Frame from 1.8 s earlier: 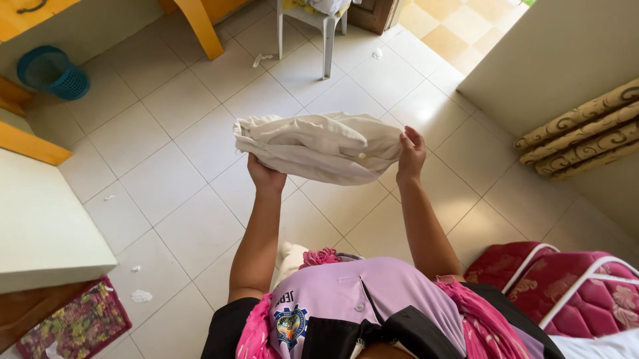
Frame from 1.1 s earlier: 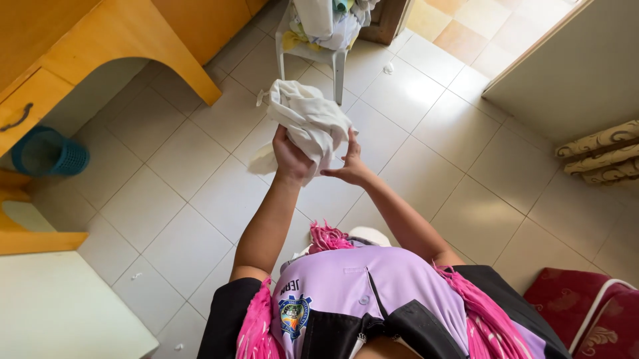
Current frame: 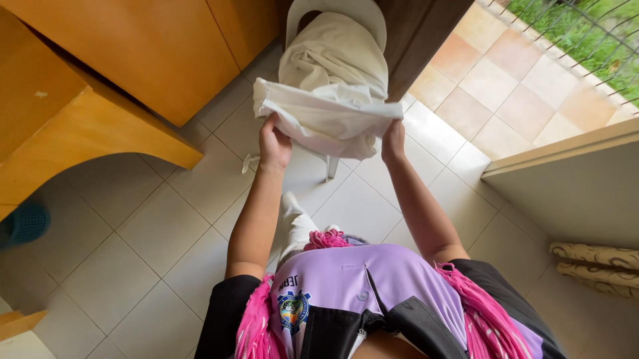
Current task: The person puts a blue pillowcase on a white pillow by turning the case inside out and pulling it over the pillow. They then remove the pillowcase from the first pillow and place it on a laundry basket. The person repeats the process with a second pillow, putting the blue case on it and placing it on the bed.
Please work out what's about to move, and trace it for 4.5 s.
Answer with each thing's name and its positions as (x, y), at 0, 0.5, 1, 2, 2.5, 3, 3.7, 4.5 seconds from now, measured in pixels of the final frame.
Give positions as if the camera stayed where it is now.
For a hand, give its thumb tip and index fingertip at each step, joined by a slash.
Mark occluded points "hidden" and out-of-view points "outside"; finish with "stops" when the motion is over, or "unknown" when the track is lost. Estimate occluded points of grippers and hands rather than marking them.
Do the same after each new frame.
crumpled white pillowcase: (327, 118) (334, 49) (347, 54) (347, 54) hidden hidden hidden hidden
left hand: (273, 113)/(279, 103) (281, 55)/(281, 56) (311, 52)/(312, 51) (450, 272)/(450, 274) outside outside outside outside
right hand: (400, 111)/(383, 107) (366, 41)/(372, 16) (371, 55)/(366, 52) outside outside outside outside outside

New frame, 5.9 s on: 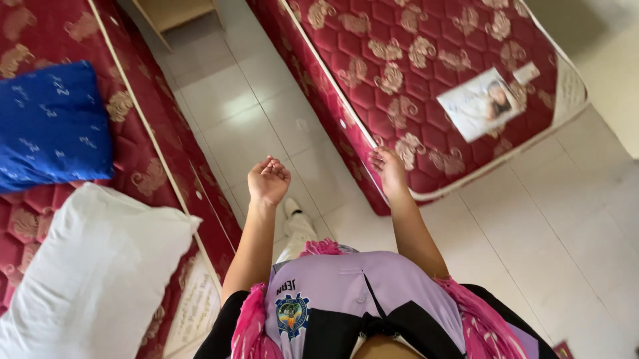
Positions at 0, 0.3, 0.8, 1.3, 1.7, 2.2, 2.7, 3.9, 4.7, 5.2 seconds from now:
blue pillow with Z pattern: (52, 127) (52, 127) (52, 127) (52, 127) (52, 127) (52, 127) outside outside outside outside
left hand: (268, 161)/(271, 159) (236, 98)/(238, 97) (156, 85)/(158, 84) (98, 53)/(99, 53) (66, 90)/(70, 90) (28, 148)/(32, 148) (47, 166)/(54, 180) outside outside outside
right hand: (382, 151)/(378, 149) (337, 89)/(334, 88) (253, 40)/(250, 43) outside (110, 1)/(109, 5) (8, 27)/(9, 33) outside/(1, 75) outside outside outside

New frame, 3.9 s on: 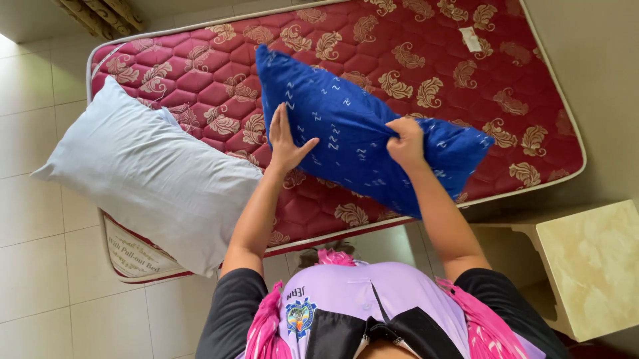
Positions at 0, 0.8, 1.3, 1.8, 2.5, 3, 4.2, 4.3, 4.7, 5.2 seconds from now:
blue pillow with Z pattern: (359, 138) (412, 187) (498, 260) (568, 283) (634, 286) outside outside stops
left hand: (314, 138)/(277, 105) (400, 160)/(409, 157) (540, 232)/(545, 232) outside outside outside outside/(637, 260) (632, 264)/(627, 255) (551, 259)/(544, 255) (412, 289)/(409, 282)
right hand: (395, 135)/(388, 125) (460, 202)/(457, 191) (573, 310)/(578, 298) outside outside outside outside outside (630, 274)/(628, 270) (508, 282)/(503, 280)

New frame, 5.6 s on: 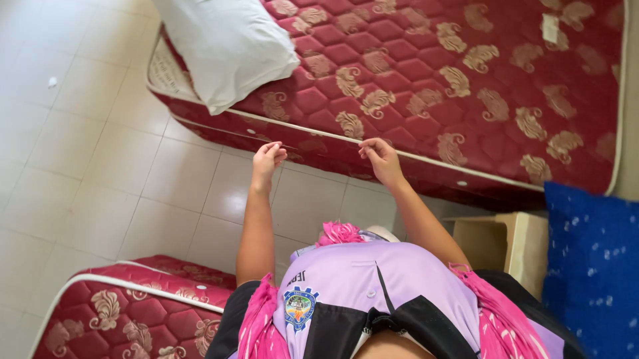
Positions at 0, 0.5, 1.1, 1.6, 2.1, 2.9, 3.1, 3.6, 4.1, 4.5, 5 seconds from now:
white pillowcase: (228, 45) (228, 45) (228, 45) (213, 23) (222, 29) (228, 4) outside outside outside outside outside
left hand: (278, 144)/(282, 143) (245, 134)/(250, 133) (221, 84)/(226, 84) (197, 64)/(192, 66) (208, 63)/(186, 68) (204, 0)/(201, 0) outside outside outside outside outside
right hand: (366, 147)/(361, 146) (317, 109)/(312, 108) (284, 46)/(281, 46) (247, 41)/(252, 25) (261, 48)/(285, 33) (274, 21)/(267, 37) outside/(266, 1) outside outside outside outside

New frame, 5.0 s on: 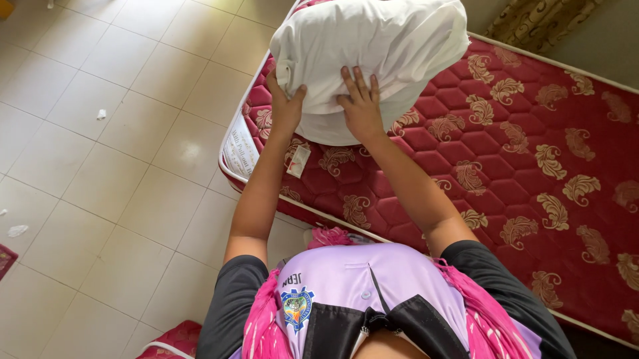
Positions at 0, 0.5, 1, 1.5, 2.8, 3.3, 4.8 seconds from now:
white pillowcase: (359, 62) (377, 66) (422, 85) (437, 97) (395, 134) (410, 142) (402, 136)
blue pillow with Z pattern: hidden hidden hidden hidden (397, 91) (455, 85) (434, 83)
left hand: (303, 87)/(276, 65) (343, 110)/(304, 70) (367, 88)/(376, 68) (435, 71)/(423, 64) (322, 72)/(318, 56) (358, 84)/(366, 82) (356, 114)/(351, 111)
right hand: (347, 103)/(339, 101) (382, 88)/(381, 79) (426, 90)/(438, 77) (494, 52)/(496, 53) (418, 134)/(426, 62) (395, 127)/(396, 85) (452, 56)/(451, 62)

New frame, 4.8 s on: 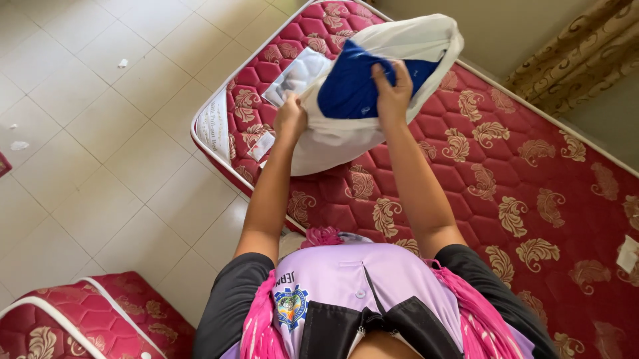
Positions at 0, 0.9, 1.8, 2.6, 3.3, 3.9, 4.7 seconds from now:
white pillowcase: (339, 135) (339, 128) (350, 136) (322, 160) (312, 153) (306, 161) (321, 160)
blue pillow with Z pattern: (364, 85) (319, 88) (340, 92) (320, 100) (333, 82) (364, 92) (374, 102)
left hand: (301, 102)/(301, 99) (353, 89)/(334, 60) (349, 107)/(339, 90) (304, 99)/(288, 74) (244, 106)/(258, 88) (284, 118)/(286, 112) (284, 121)/(275, 123)
right hand: (384, 61)/(385, 67) (367, 71)/(364, 54) (413, 54)/(407, 51) (366, 141)/(364, 118) (294, 96)/(300, 56) (298, 134)/(306, 104) (366, 93)/(366, 81)

